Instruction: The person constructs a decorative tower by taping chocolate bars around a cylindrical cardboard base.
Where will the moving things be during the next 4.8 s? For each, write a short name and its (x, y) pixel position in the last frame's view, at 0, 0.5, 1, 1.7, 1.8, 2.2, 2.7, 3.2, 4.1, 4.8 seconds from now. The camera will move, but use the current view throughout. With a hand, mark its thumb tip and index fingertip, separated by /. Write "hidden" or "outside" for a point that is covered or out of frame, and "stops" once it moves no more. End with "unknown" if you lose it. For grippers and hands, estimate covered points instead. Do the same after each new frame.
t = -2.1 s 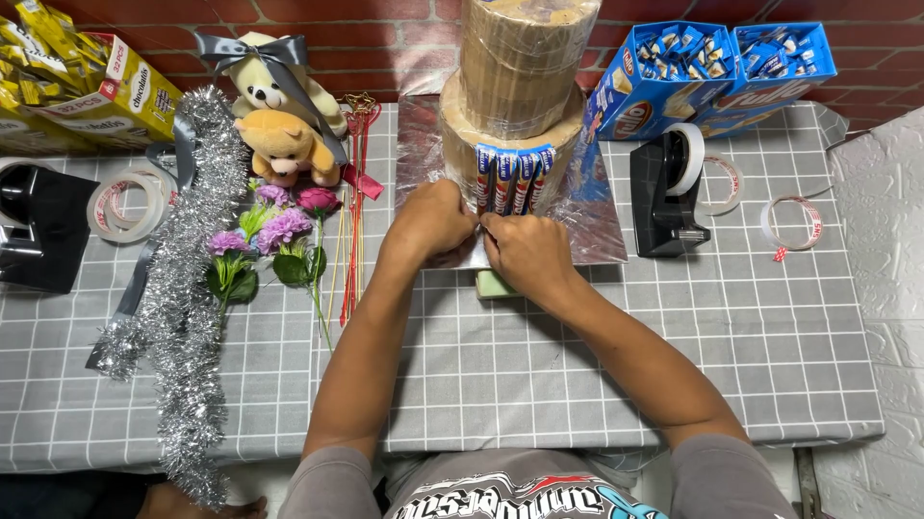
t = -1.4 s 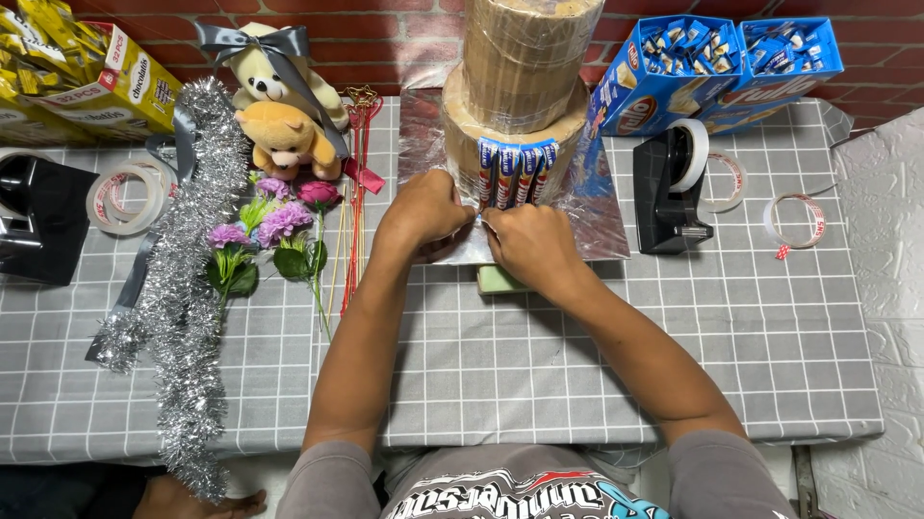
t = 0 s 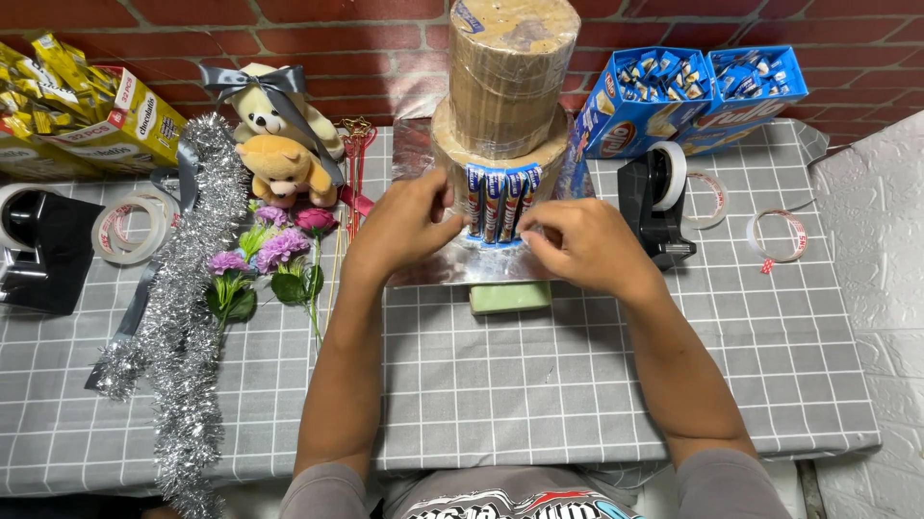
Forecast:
blue wrapped chocolate wafer bar: hidden hidden hidden hidden hidden hidden hidden hidden (559, 160) (495, 204)
left hand: (459, 224)/(448, 209) (461, 218)/(480, 166) (462, 218)/(494, 159) (463, 215)/(495, 154) (462, 214)/(495, 159) (470, 218)/(498, 167) (464, 218)/(486, 154) (419, 191)/(422, 148) (506, 222)/(507, 191) (475, 191)/(472, 198)
right hand: (531, 235)/(522, 228) (545, 216)/(529, 168) (545, 219)/(526, 171) (537, 224)/(514, 167) (536, 224)/(514, 166) (524, 227)/(506, 170) (569, 183)/(561, 147) (652, 79)/(654, 86) (644, 100)/(655, 112) (508, 214)/(500, 190)

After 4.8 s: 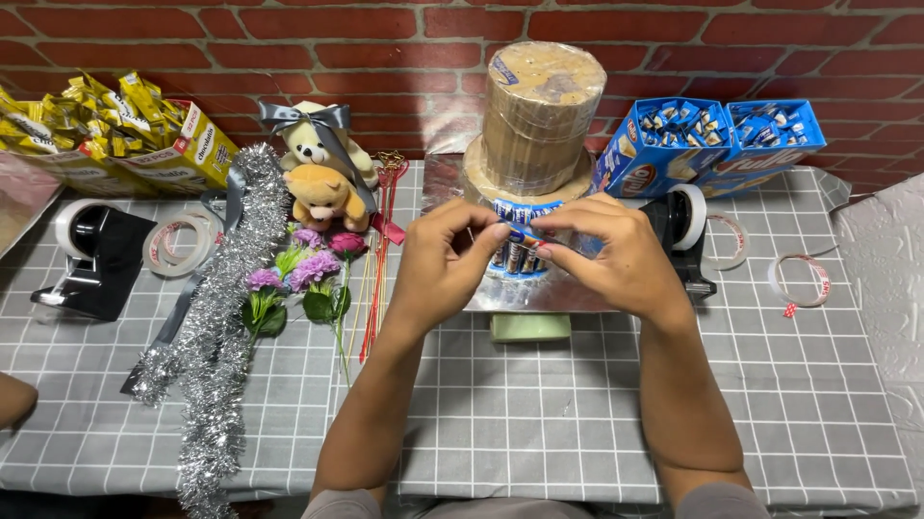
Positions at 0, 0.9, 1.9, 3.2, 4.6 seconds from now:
blue wrapped chocolate wafer bar: (525, 238) (544, 240) (550, 226) (553, 223) (554, 219)
left hand: (507, 226)/(504, 232) (544, 249)/(541, 218) (553, 233)/(529, 221) (556, 231)/(545, 210) (555, 228)/(547, 209)
right hand: (537, 248)/(530, 226) (560, 261)/(569, 251) (582, 218)/(571, 209) (565, 220)/(556, 204) (682, 277)/(680, 271)

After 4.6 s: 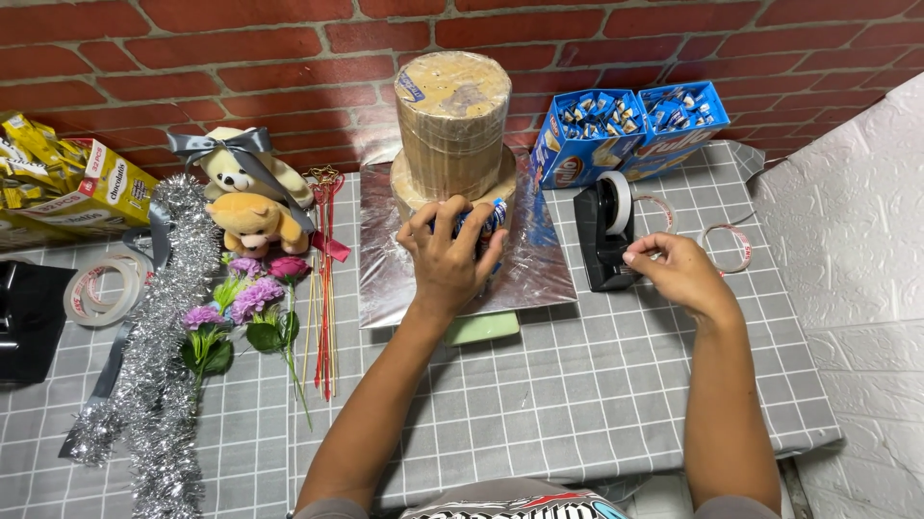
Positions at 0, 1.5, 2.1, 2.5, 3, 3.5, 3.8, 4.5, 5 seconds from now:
piece of clear tape: hidden (625, 286) (516, 214) (507, 206) (500, 205) (503, 207) (501, 206) hidden hidden
left hand: (500, 228)/(489, 210) (500, 230)/(489, 209) (500, 229)/(491, 208) (502, 229)/(491, 206) (501, 229)/(490, 207) (502, 229)/(491, 208) (501, 230)/(481, 213) (499, 232)/(471, 230) (503, 233)/(474, 227)
right hand: (631, 260)/(629, 254) (623, 286)/(623, 284) (518, 225)/(506, 210) (505, 217)/(502, 203) (497, 215)/(499, 199) (502, 211)/(509, 199) (503, 210)/(500, 201) (524, 211)/(499, 193) (526, 233)/(499, 199)

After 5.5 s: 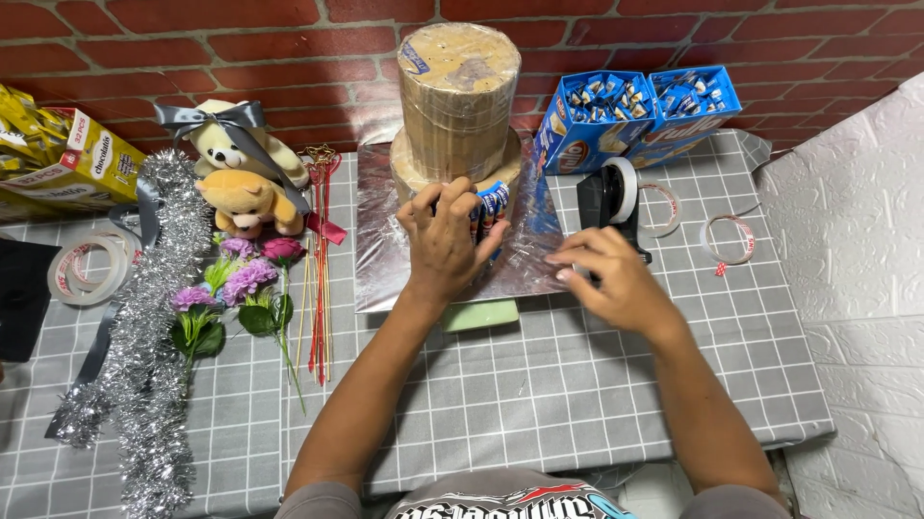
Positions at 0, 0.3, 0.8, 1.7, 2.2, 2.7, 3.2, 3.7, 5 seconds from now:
blue wrapped chocolate wafer bar: (498, 206) (498, 208) (502, 214) (501, 214) (501, 212) (501, 213) (503, 214) (504, 215) (508, 229)
piece of clear tape: hidden hidden hidden hidden (640, 261) (638, 275) (619, 286) (511, 277) (506, 272)
left hand: (502, 219)/(478, 205) (504, 220)/(455, 203) (506, 241)/(425, 190) (506, 239)/(434, 192) (505, 239)/(434, 191) (504, 241)/(433, 193) (505, 240)/(436, 192) (507, 241)/(436, 192) (490, 319)/(496, 270)
right hand: (563, 273)/(554, 260) (495, 296)/(495, 265) (497, 303)/(509, 287) (641, 251)/(639, 249) (647, 261)/(655, 239) (638, 279)/(641, 272) (622, 288)/(619, 279) (557, 281)/(508, 267) (543, 275)/(501, 262)

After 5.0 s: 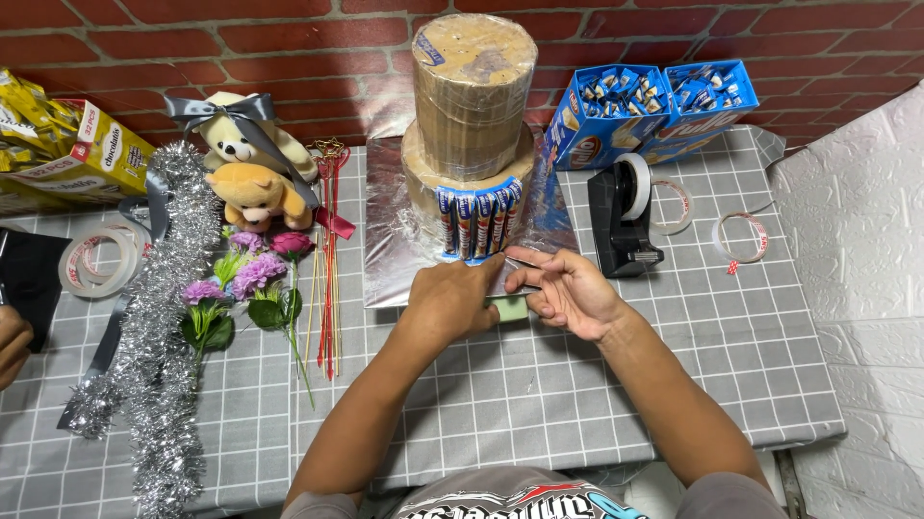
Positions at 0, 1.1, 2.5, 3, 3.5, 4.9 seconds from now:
left hand: (494, 309)/(500, 260) (495, 309)/(498, 264) (492, 311)/(496, 267) (493, 312)/(495, 266) (492, 311)/(497, 264) (402, 209)/(391, 202)
right hand: (547, 266)/(505, 253) (534, 250)/(531, 247) (537, 267)/(524, 252) (535, 270)/(513, 255) (537, 267)/(521, 254) (597, 100)/(597, 114)

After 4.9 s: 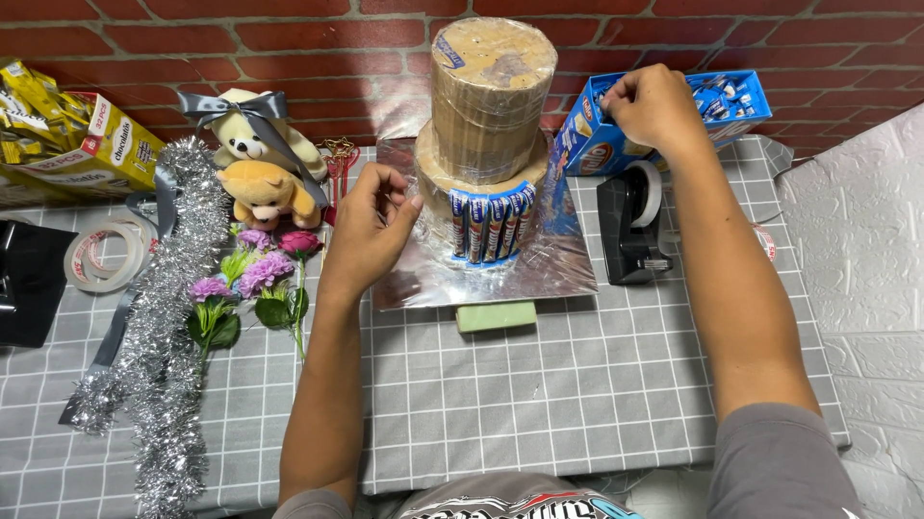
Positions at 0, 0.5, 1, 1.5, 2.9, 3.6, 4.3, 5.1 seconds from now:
blue wrapped chocolate wafer bar: hidden (654, 63) (546, 184) (536, 213) (539, 190) (535, 198) (540, 187) (536, 195)
left hand: (415, 200)/(406, 193) (444, 196)/(443, 177) (482, 203)/(483, 207) (539, 200)/(539, 198) (545, 202)/(530, 175) (543, 203)/(516, 178) (542, 202)/(516, 180) (542, 202)/(511, 190)
right hand: (607, 100)/(607, 113) (716, 12)/(707, 25) (603, 164)/(603, 162) (541, 223)/(536, 200) (541, 230)/(550, 183) (546, 223)/(537, 167) (544, 220)/(551, 164) (543, 221)/(534, 170)

